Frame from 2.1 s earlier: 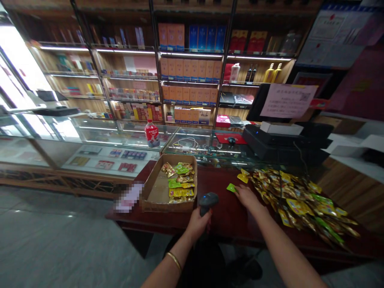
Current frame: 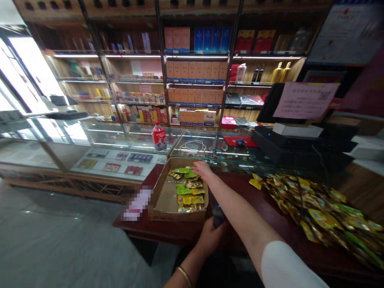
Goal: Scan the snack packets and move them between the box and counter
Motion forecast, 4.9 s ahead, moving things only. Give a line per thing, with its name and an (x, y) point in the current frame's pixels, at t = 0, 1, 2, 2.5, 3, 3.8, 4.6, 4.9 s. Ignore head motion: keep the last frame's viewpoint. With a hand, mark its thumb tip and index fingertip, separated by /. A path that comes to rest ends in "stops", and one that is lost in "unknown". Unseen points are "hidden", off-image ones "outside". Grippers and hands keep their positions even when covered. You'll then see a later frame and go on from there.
handheld barcode scanner: (218, 215) (223, 211) (221, 211) (219, 212) (221, 209) (222, 210) (227, 216) (227, 217)
yellow snack packet: (256, 182) (246, 207) (248, 204) (192, 168) (178, 168) stops
left hand: (229, 222)/(225, 225) (230, 221)/(225, 225) (228, 221)/(225, 228) (227, 221)/(225, 224) (228, 219)/(224, 224) (229, 219)/(224, 224) (233, 227)/(229, 229) (233, 228)/(229, 233)
right hand: (197, 160)/(198, 160) (244, 210)/(254, 199) (251, 209)/(252, 199) (194, 165)/(195, 162) (254, 181)/(259, 176) (253, 210)/(254, 203) (254, 207)/(255, 197) (248, 204)/(250, 197)

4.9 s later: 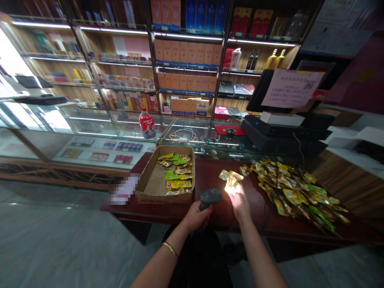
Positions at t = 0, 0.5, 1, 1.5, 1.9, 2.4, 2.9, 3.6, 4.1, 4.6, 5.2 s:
handheld barcode scanner: (210, 198) (209, 197) (205, 197) (207, 194) (205, 193) (205, 193) (206, 192) (202, 197) (206, 193) stops
gold foil snack packet: (233, 183) (228, 183) (185, 167) (161, 167) stops
gold foil snack packet: (224, 175) (224, 175) (224, 175) (224, 175) (225, 180) (226, 182) (227, 183) (174, 169) hidden hidden hidden
gold foil snack packet: (245, 170) (245, 170) (245, 170) (245, 170) (245, 170) (245, 170) (245, 170) (245, 170) (241, 170) (228, 180) (229, 181)
right hand: (230, 186)/(232, 180) (230, 191)/(232, 180) (190, 161)/(190, 160) (208, 161)/(210, 158) (223, 183)/(226, 180) (223, 185)/(226, 184) (226, 187)/(228, 181) (178, 166)/(179, 162) (234, 174)/(237, 170) (232, 184)/(231, 180) (227, 184)/(229, 183)

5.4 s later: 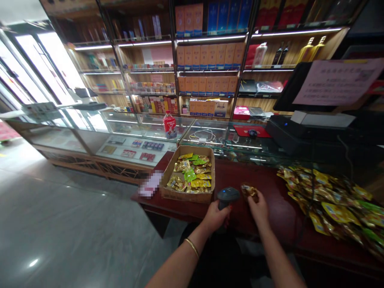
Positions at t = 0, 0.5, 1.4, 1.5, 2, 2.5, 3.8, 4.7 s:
handheld barcode scanner: (227, 196) (227, 195) (221, 201) (221, 201) (227, 193) stops
gold foil snack packet: (250, 191) (250, 188) (187, 169) (184, 164) hidden hidden hidden hidden
yellow snack packet: hidden hidden hidden hidden (303, 185) (257, 193) (236, 171) (184, 185)
gold foil snack packet: hidden hidden hidden hidden (282, 174) (282, 174) (282, 174) (274, 175)
right hand: (249, 194)/(251, 189) (248, 192)/(251, 191) (192, 166)/(193, 163) (199, 165)/(200, 162) (283, 189)/(283, 183) (252, 204)/(246, 200) (241, 170)/(242, 168) (264, 176)/(269, 170)

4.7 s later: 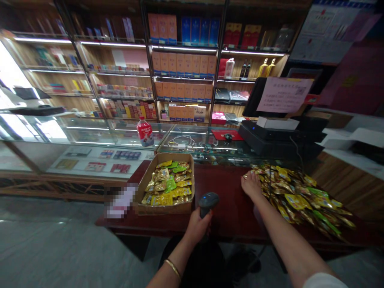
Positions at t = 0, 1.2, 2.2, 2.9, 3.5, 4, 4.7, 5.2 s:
gold foil snack packet: (248, 176) (234, 190) (160, 178) hidden hidden hidden hidden hidden
yellow snack packet: hidden hidden hidden (271, 182) (233, 198) (234, 199) (226, 184) (182, 184)
right hand: (240, 177)/(244, 171) (231, 194)/(234, 189) (166, 188)/(166, 180) (264, 190)/(258, 186) (234, 200)/(239, 194) (234, 200)/(241, 198) (226, 186)/(232, 180) (180, 186)/(179, 182)

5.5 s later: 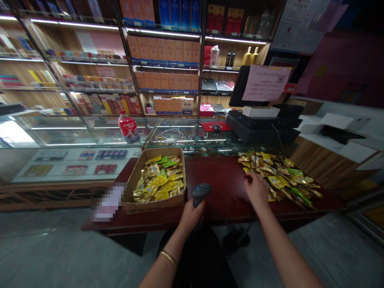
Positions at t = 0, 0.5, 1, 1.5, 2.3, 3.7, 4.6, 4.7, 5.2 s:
yellow snack packet: (265, 192) (263, 188) (240, 186) (221, 184) (221, 182) (155, 186) stops
gold foil snack packet: hidden hidden hidden (245, 160) (245, 160) (235, 159) (221, 181) stops
right hand: (246, 179)/(245, 175) (271, 193)/(271, 188) unknown

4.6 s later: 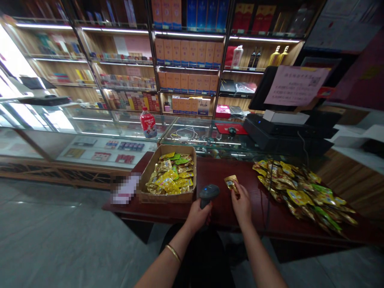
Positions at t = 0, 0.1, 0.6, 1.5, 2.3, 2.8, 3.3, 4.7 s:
gold foil snack packet: hidden hidden hidden hidden (242, 177) (230, 189) (235, 188) (234, 184)
right hand: (234, 190)/(233, 181) (234, 190)/(233, 181) (232, 185)/(236, 178) (260, 169)/(260, 168) (241, 179)/(242, 172) (231, 188)/(236, 181) (229, 188)/(240, 183) (236, 185)/(238, 182)

